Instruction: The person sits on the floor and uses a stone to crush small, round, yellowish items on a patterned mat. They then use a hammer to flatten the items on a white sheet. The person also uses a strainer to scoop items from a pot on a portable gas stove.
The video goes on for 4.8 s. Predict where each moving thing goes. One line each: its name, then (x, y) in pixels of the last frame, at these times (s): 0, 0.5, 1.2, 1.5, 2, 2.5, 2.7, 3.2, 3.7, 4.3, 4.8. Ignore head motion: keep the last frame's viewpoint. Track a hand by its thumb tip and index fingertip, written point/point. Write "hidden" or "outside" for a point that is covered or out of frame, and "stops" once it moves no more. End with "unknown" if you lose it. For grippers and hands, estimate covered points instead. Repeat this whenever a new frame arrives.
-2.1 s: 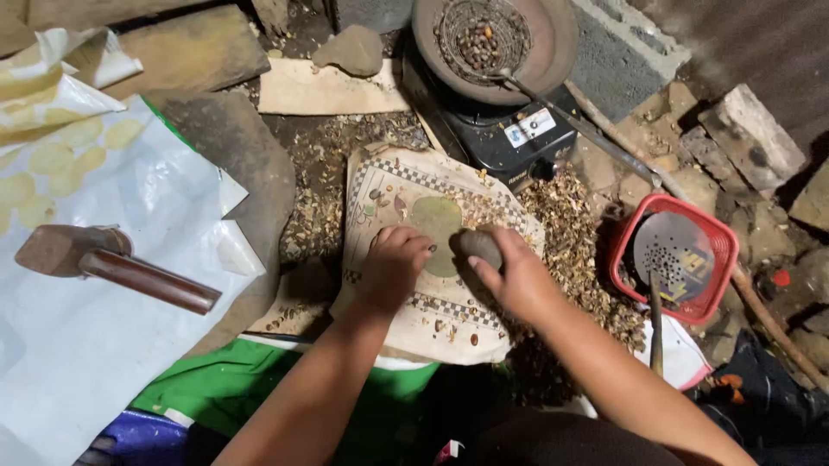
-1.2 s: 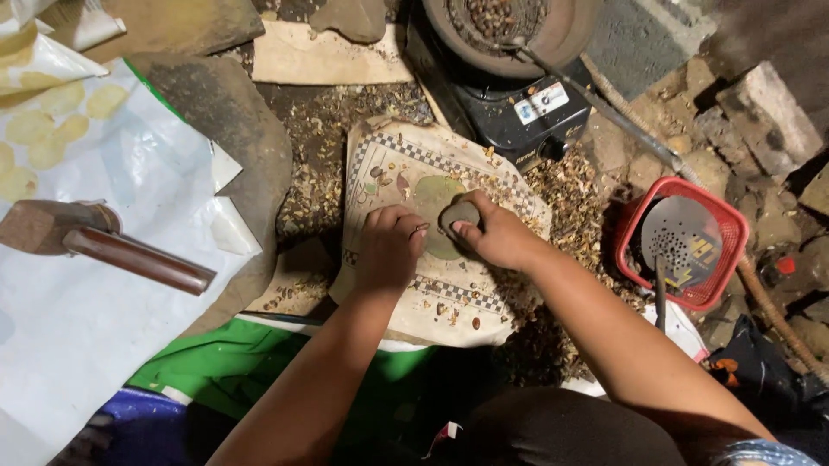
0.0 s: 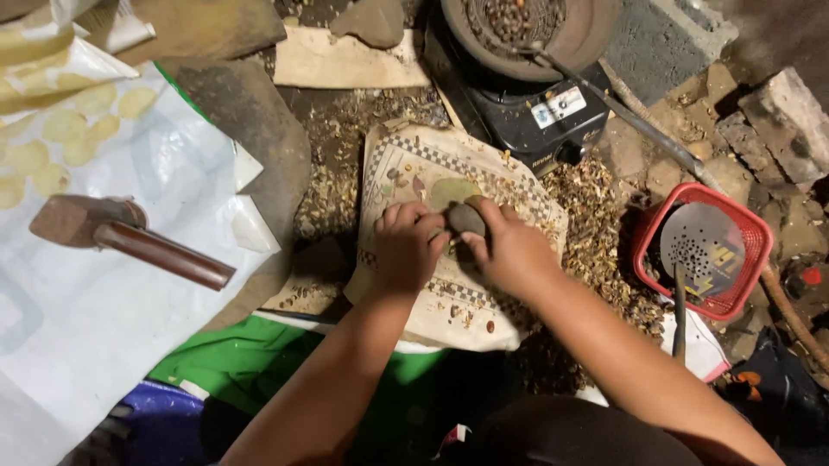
round grey stone: (465, 219) (462, 213) (457, 210) (439, 213) (444, 223) (446, 221) (463, 226) (458, 204) (457, 208) (446, 210) (435, 209)
left hand: (447, 237)/(441, 223) (436, 231)/(432, 213) (415, 228)/(415, 213) (414, 228)/(412, 225) (425, 228)/(425, 211) (423, 233)/(421, 229) (444, 229)/(438, 216) (434, 231)/(425, 220) (436, 238)/(430, 221) (410, 219)/(408, 213) (417, 230)/(412, 217)
right hand: (471, 240)/(473, 204) (464, 237)/(462, 206) (453, 220)/(466, 198) (443, 234)/(441, 208) (446, 242)/(443, 210) (454, 245)/(448, 215) (473, 247)/(470, 216) (458, 218)/(461, 192) (457, 228)/(462, 190) (448, 229)/(450, 199) (439, 226)/(441, 190)

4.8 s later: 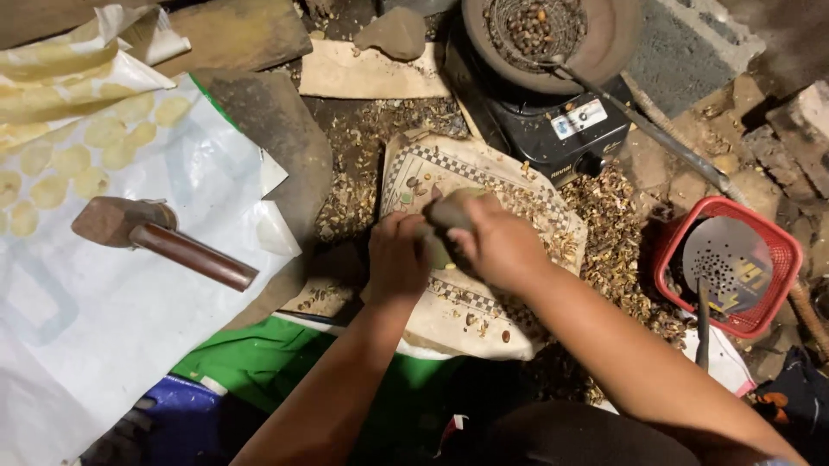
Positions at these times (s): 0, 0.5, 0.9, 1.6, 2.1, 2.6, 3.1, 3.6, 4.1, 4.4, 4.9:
round grey stone: (448, 214) (449, 228) (427, 222) (448, 220) (532, 190) stops
left hand: (432, 235)/(426, 223) (426, 232)/(425, 205) (423, 258)/(412, 223) (421, 259)/(417, 221) (420, 252)/(421, 216) (484, 267)/(476, 254) (464, 261)/(464, 256) (448, 260)/(441, 251) (407, 237)/(412, 227) (436, 223)/(445, 214) (414, 216)/(425, 220)
right hand: (453, 231)/(455, 196) (455, 246)/(459, 219) (437, 242)/(436, 214) (442, 236)/(452, 210) (461, 247)/(457, 241) (477, 238)/(484, 262) (491, 245)/(487, 268) (539, 237)/(549, 259) (475, 261)/(483, 255) (515, 233)/(508, 226) (501, 238)/(490, 228)

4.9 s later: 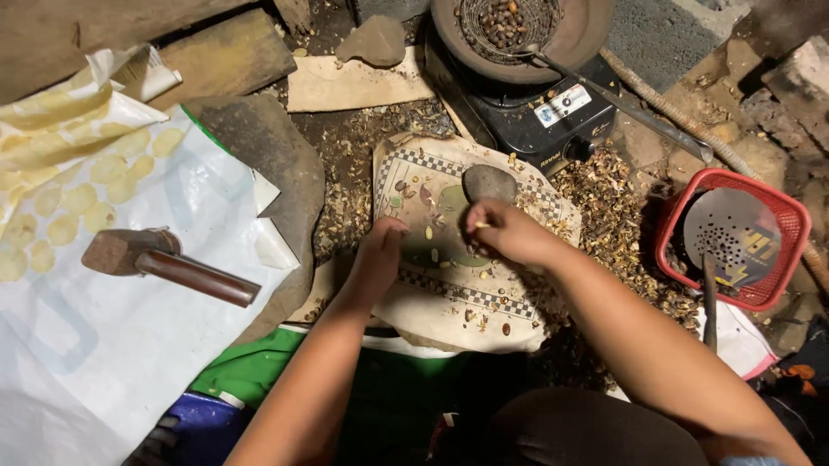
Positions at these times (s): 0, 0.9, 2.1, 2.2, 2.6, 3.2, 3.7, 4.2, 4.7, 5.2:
round grey stone: (490, 185) (490, 185) (490, 185) (490, 185) (478, 182) (483, 237) (509, 261) (497, 227) (453, 334) hidden
hammer with brown handle: (164, 264) (164, 264) (164, 264) (164, 264) (164, 264) (164, 264) (164, 264) (164, 264) (164, 264) (178, 240)
handful of pale yellow kernels: hidden hidden hidden hidden (405, 264) (407, 248) (397, 254) (431, 268) (133, 171) hidden
left hand: (395, 223)/(407, 226) (423, 263)/(422, 256) (422, 258)/(419, 256) (410, 248)/(413, 247) (404, 236)/(410, 243) (405, 223)/(411, 226) (395, 223)/(403, 225) (435, 233)/(432, 246) (139, 144)/(162, 146) (148, 230)/(143, 221)
right hand: (478, 237)/(468, 228) (471, 255)/(466, 252) (430, 233)/(431, 231) (435, 233)/(434, 229) (487, 206)/(488, 163) (485, 250)/(493, 223) (499, 274)/(503, 235) (496, 243)/(499, 231) (385, 161)/(363, 142) (196, 242)/(221, 221)

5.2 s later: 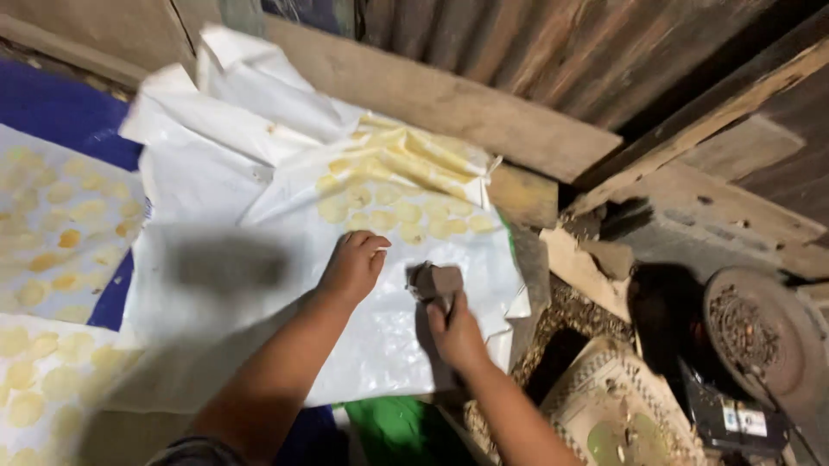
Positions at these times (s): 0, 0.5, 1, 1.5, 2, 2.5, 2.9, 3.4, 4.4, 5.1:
hammer with brown handle: (442, 304) (448, 260) (417, 256) (422, 239) (432, 206) (421, 247) (432, 241) (419, 256) (404, 202) (387, 228)
left hand: (382, 252)/(386, 244) (382, 255)/(386, 239) (373, 250)/(370, 251) (362, 262)/(357, 253) (389, 251)/(386, 250) (374, 254)/(365, 255) (367, 264)/(361, 252) (365, 262)/(364, 258) (369, 258)/(365, 246) (353, 250)/(341, 247)
right hand: (432, 306)/(450, 303) (441, 268)/(460, 271) (413, 268)/(434, 262) (416, 248)/(438, 246) (429, 216)/(439, 235) (416, 256)/(442, 252) (429, 252)/(452, 246) (416, 268)/(438, 260) (412, 212)/(418, 234) (380, 242)/(404, 238)

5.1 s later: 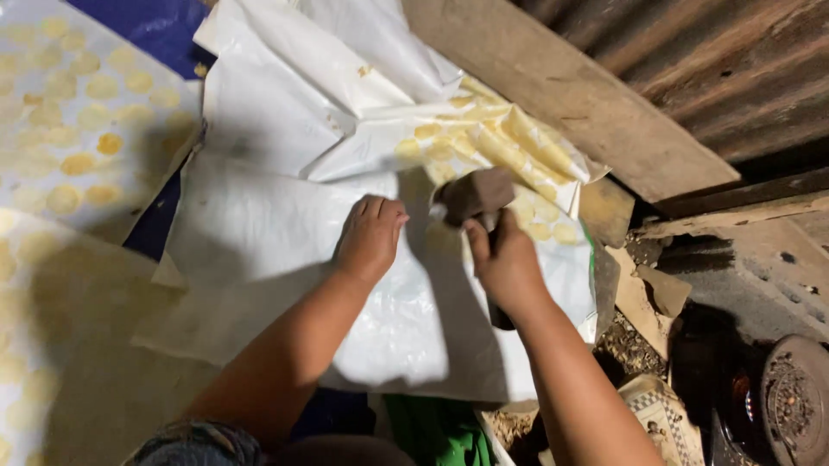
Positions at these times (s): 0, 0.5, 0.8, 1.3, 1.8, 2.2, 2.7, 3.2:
hammer with brown handle: (483, 220) (478, 214) (479, 229) (448, 229) (470, 202) (462, 197) (512, 200) (447, 260)
left hand: (412, 222)/(398, 215) (393, 227)/(392, 222) (403, 226)/(398, 224) (388, 231)/(397, 221) (404, 222)/(397, 199) (391, 237)/(392, 223) (407, 248)/(398, 243) (379, 253)/(391, 241)
right hand: (460, 229)/(480, 231) (457, 228)/(479, 230) (467, 222)/(479, 233) (436, 237)/(456, 236) (461, 208)/(471, 213) (442, 216)/(467, 214) (491, 211)/(489, 241) (435, 262)/(454, 266)

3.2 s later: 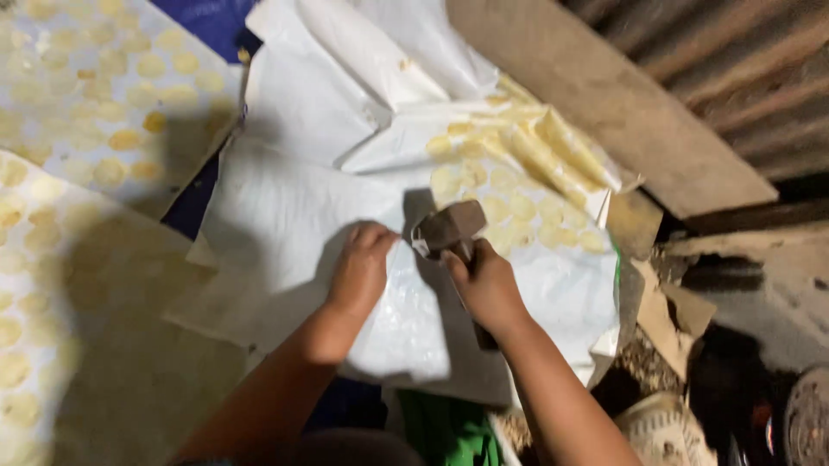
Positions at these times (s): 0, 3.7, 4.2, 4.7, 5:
hammer with brown handle: (459, 250) (571, 256) stops
wire strainer with long metal handle: hidden (737, 408) (709, 402) stops
handful of brown roasted nuts: hidden (752, 398) (734, 394) (771, 424) (701, 450)
right hand: (447, 252)/(465, 257) (773, 464)/(766, 462) (728, 382)/(729, 385) (779, 414)/(772, 410) (692, 459)/(673, 451)

